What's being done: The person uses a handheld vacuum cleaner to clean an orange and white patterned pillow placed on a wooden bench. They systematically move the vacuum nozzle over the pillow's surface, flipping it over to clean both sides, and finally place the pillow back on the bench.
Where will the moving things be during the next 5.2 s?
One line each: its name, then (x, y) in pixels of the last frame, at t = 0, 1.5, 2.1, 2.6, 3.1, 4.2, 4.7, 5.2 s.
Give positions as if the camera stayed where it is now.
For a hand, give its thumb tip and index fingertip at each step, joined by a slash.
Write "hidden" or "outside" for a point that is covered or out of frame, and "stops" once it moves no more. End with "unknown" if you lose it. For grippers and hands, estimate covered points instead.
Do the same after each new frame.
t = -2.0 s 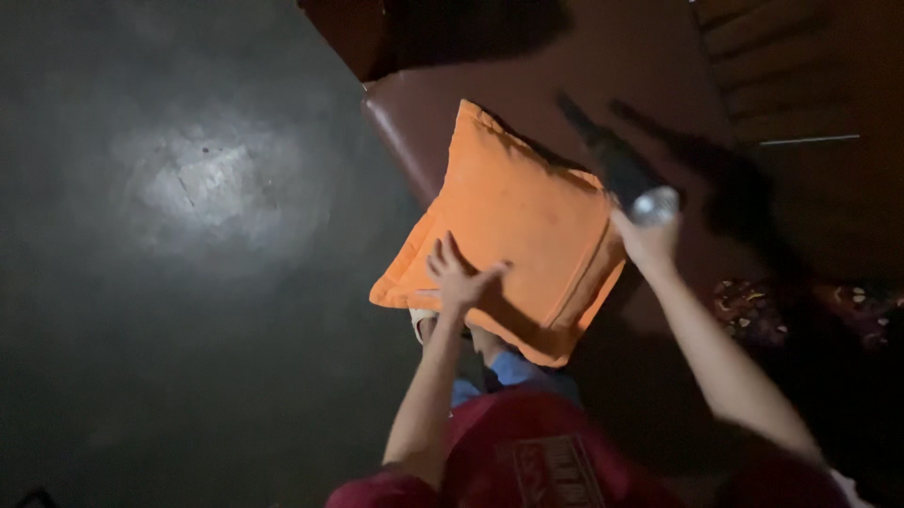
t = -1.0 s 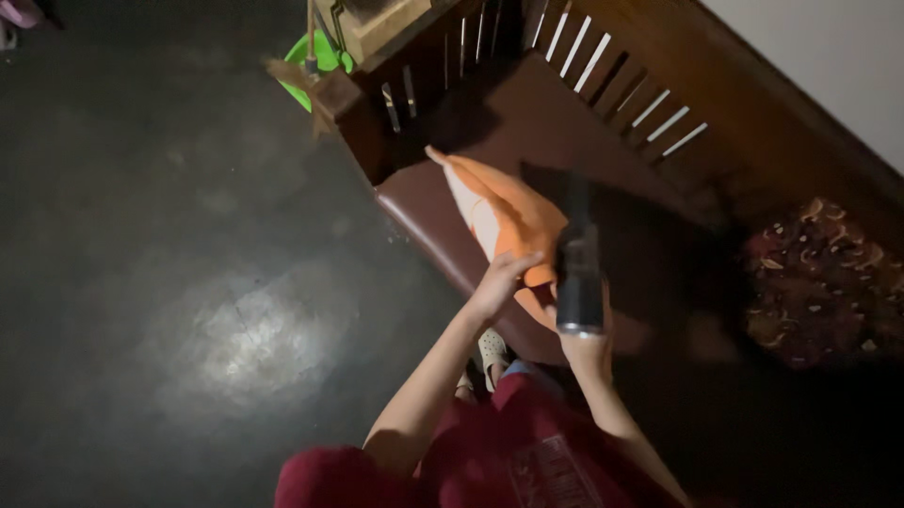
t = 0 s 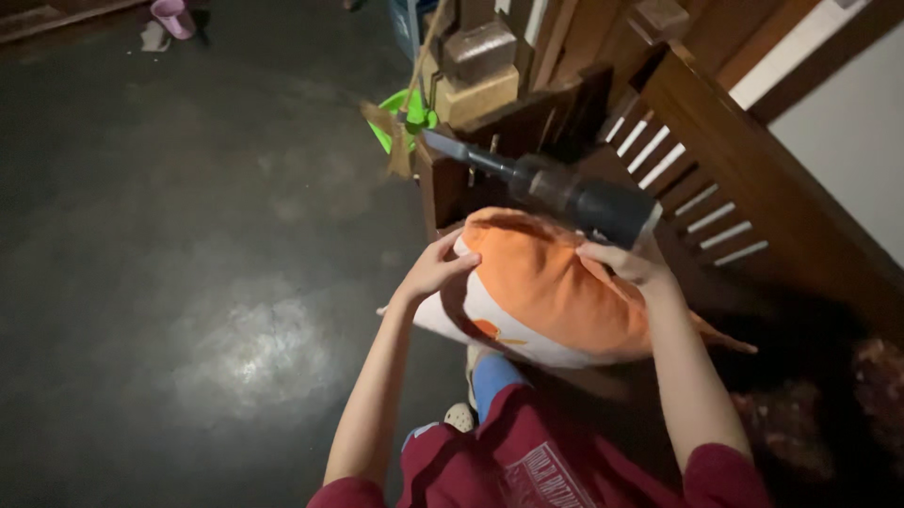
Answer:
orange and white floral pillow: (548, 294) (514, 284) (509, 291) (510, 289) (510, 285) (474, 243) (468, 260) (486, 256)
black handheld vacuum cleaner: (572, 198) (521, 180) (541, 187) (495, 184) (490, 195) (525, 204) (484, 238) (401, 232)
left hand: (474, 258)/(476, 232) (391, 285)/(405, 295) (380, 220)/(384, 218) (365, 212)/(378, 215) (364, 214)/(374, 213) (360, 286)/(379, 264) (328, 299)/(339, 290) (353, 288)/(368, 278)
right hand: (582, 251)/(587, 236) (539, 219)/(539, 192) (558, 228)/(559, 201) (546, 208)/(544, 180) (535, 205)/(522, 178) (523, 245)/(531, 228) (491, 281)/(498, 247) (416, 271)/(434, 230)

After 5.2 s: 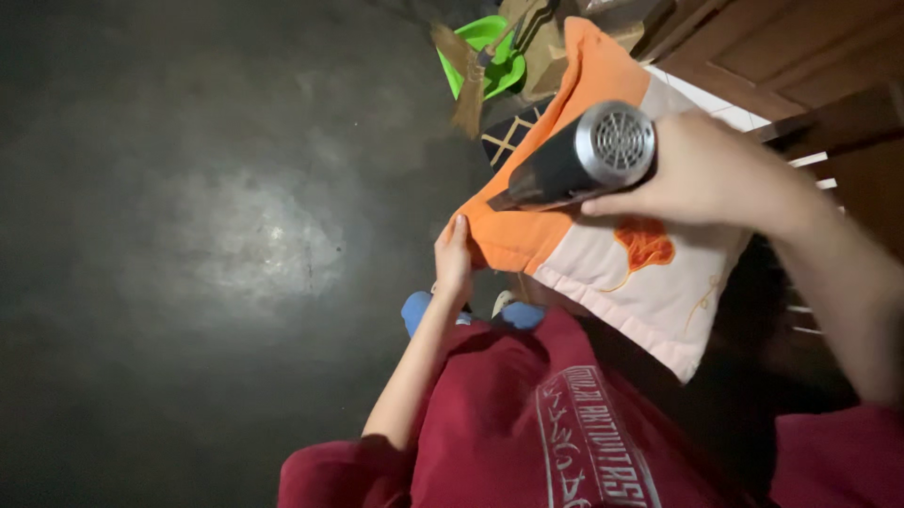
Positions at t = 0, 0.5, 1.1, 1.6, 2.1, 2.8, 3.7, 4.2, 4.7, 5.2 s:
orange and white floral pillow: (614, 219) (612, 207) (629, 195) (655, 192) (633, 188) (615, 203) (627, 223) (624, 210) (617, 206) (612, 217)
black handheld vacuum cleaner: (576, 164) (594, 128) (577, 131) (601, 101) (625, 80) (616, 116) (625, 191) (606, 225) (607, 247) (611, 261)
left hand: (460, 218)/(475, 212) (465, 219)/(479, 210) (471, 206)/(485, 200) (485, 186)/(494, 184) (466, 195)/(472, 192) (472, 215)/(484, 204) (478, 222)/(490, 223) (474, 224)/(495, 221) (465, 234)/(484, 232) (457, 238)/(476, 240)
right hand: (587, 213)/(612, 171) (612, 181)/(632, 146) (616, 171)/(622, 130) (632, 143)/(632, 83) (640, 127)/(639, 76) (634, 162)/(636, 121) (659, 236)/(663, 188) (642, 267)/(655, 226) (645, 276)/(666, 249) (668, 288)/(647, 248)

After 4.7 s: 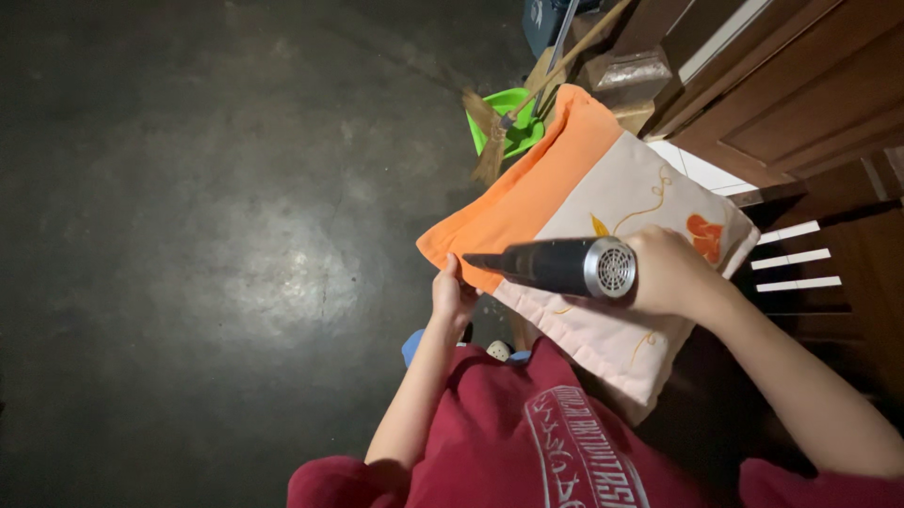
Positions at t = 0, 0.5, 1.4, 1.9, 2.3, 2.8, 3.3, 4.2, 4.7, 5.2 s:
orange and white floral pillow: (590, 237) (586, 247) (583, 247) (585, 241) (587, 239) (588, 245) (571, 258) (577, 248) (573, 264) (586, 266)
black handheld vacuum cleaner: (562, 265) (567, 279) (594, 292) (598, 285) (629, 255) (630, 286) (656, 289) (601, 278) (626, 237) (648, 190)
left hand: (449, 255)/(467, 254) (442, 258)/(459, 261) (439, 254)/(455, 255) (440, 241)/(458, 245) (500, 255)/(490, 263) (500, 302)/(501, 292) (481, 305)/(484, 302) (483, 270)/(475, 260) (404, 265)/(444, 250) (494, 217)/(489, 227)
right hand: (594, 293)/(615, 270) (617, 306)/(598, 268) (642, 313)/(629, 280) (657, 307)/(639, 266) (684, 292)/(675, 255) (688, 309)/(676, 280) (707, 322)/(697, 285) (657, 316)/(657, 284) (660, 287)/(672, 245) (708, 238)/(715, 190)

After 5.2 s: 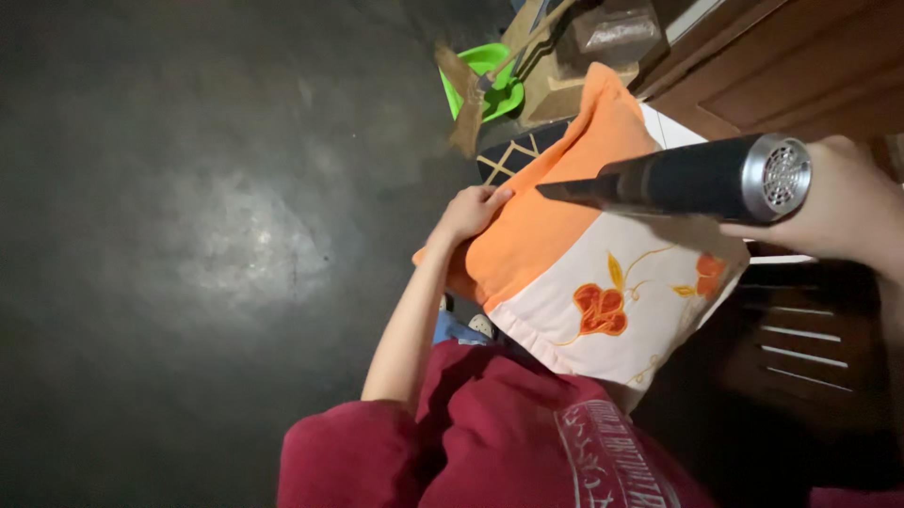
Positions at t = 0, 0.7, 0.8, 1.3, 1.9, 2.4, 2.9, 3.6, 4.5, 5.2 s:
orange and white floral pillow: (596, 254) (602, 266) (601, 265) (602, 270) (613, 274) (602, 284) (586, 282) (566, 279) (569, 260) (622, 260)
black handheld vacuum cleaner: (678, 182) (682, 161) (663, 172) (613, 199) (658, 186) (692, 194) (674, 224) (632, 278) (688, 253) (766, 236)
left hand: (510, 193)/(502, 203) (506, 199)/(508, 209) (507, 198)/(509, 206) (508, 201)/(505, 218) (510, 202)/(503, 216) (505, 206)/(494, 217) (491, 202)/(481, 211) (471, 198)/(460, 208) (473, 191)/(459, 196) (573, 137)/(567, 151)
right hand: (732, 237)/(746, 189) (721, 216)/(739, 175) (699, 223)/(712, 178) (655, 246)/(670, 205) (678, 245)/(697, 206) (688, 259)/(717, 217) (695, 289)/(712, 258) (691, 313)/(693, 244) (700, 306)/(725, 288) (781, 292)/(809, 271)

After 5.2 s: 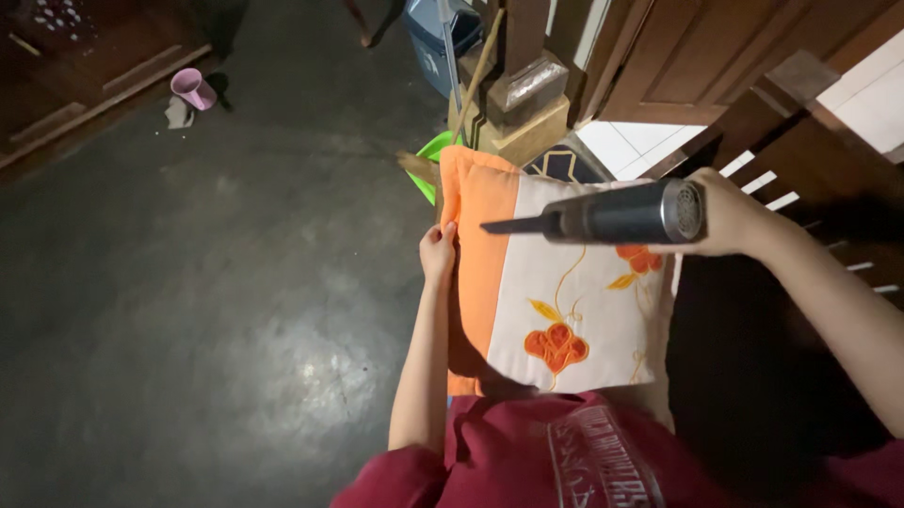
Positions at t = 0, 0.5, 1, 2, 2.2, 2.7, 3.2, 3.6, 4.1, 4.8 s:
orange and white floral pillow: (558, 285) (563, 281) (566, 271) (555, 281) (553, 287) (561, 297) (561, 301) (566, 312) stops
black handheld vacuum cleaner: (610, 217) (617, 210) (576, 175) (514, 143) (517, 158) (534, 164) (552, 178) (562, 197) (591, 190) (595, 242)
left hand: (451, 223)/(456, 234) (452, 225)/(460, 233) (452, 222)/(459, 228) (450, 224)/(457, 233) (449, 226)/(453, 233) (442, 250)/(447, 251) (435, 283)/(437, 280) (445, 293)/(445, 289) (443, 295)/(442, 293) (440, 302)/(441, 301)
right hand: (653, 251)/(661, 222) (664, 243)/(680, 208) (612, 213)/(620, 181) (548, 173)/(556, 142) (558, 185)/(554, 152) (574, 195)/(580, 168) (588, 214)/(587, 177) (600, 234)/(606, 201) (626, 227)/(622, 185) (642, 263)/(620, 224)

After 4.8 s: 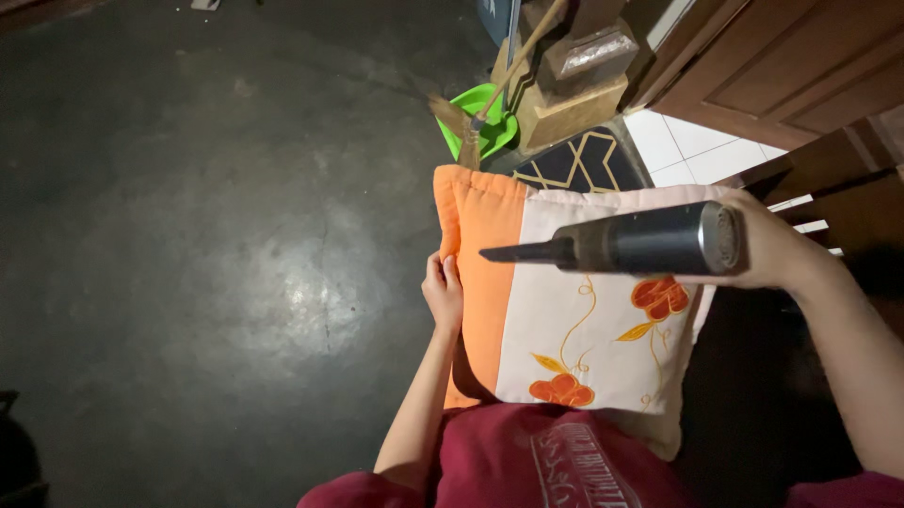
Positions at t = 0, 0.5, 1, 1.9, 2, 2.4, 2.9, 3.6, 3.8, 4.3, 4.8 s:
orange and white floral pillow: (572, 303) (575, 317) (578, 307) (575, 311) (561, 307) (552, 267) (584, 275) (620, 302) (631, 300) (615, 302) (601, 307)
black handheld vacuum cleaner: (633, 243) (619, 231) (607, 239) (600, 235) (647, 223) (776, 275) (683, 245) (664, 219) (666, 209) (653, 286) (608, 299)
left hand: (449, 256)/(450, 254) (451, 227)/(455, 225) (452, 201)/(464, 208) (446, 210)/(461, 215) (429, 215)/(446, 225) (394, 260)/(415, 253) (459, 328)/(474, 319) (484, 336)/(478, 330) (518, 322)/(506, 321) (490, 323)/(496, 326) (487, 321)/(491, 321)
right hand: (678, 282)/(668, 231) (650, 274)/(654, 227) (633, 286)/(652, 256) (624, 283)/(645, 248) (654, 271)/(672, 242) (763, 320)/(762, 314) (699, 296)/(677, 277) (678, 258)/(665, 260) (683, 246)/(670, 248) (703, 329)/(690, 277) (645, 354)/(648, 297)

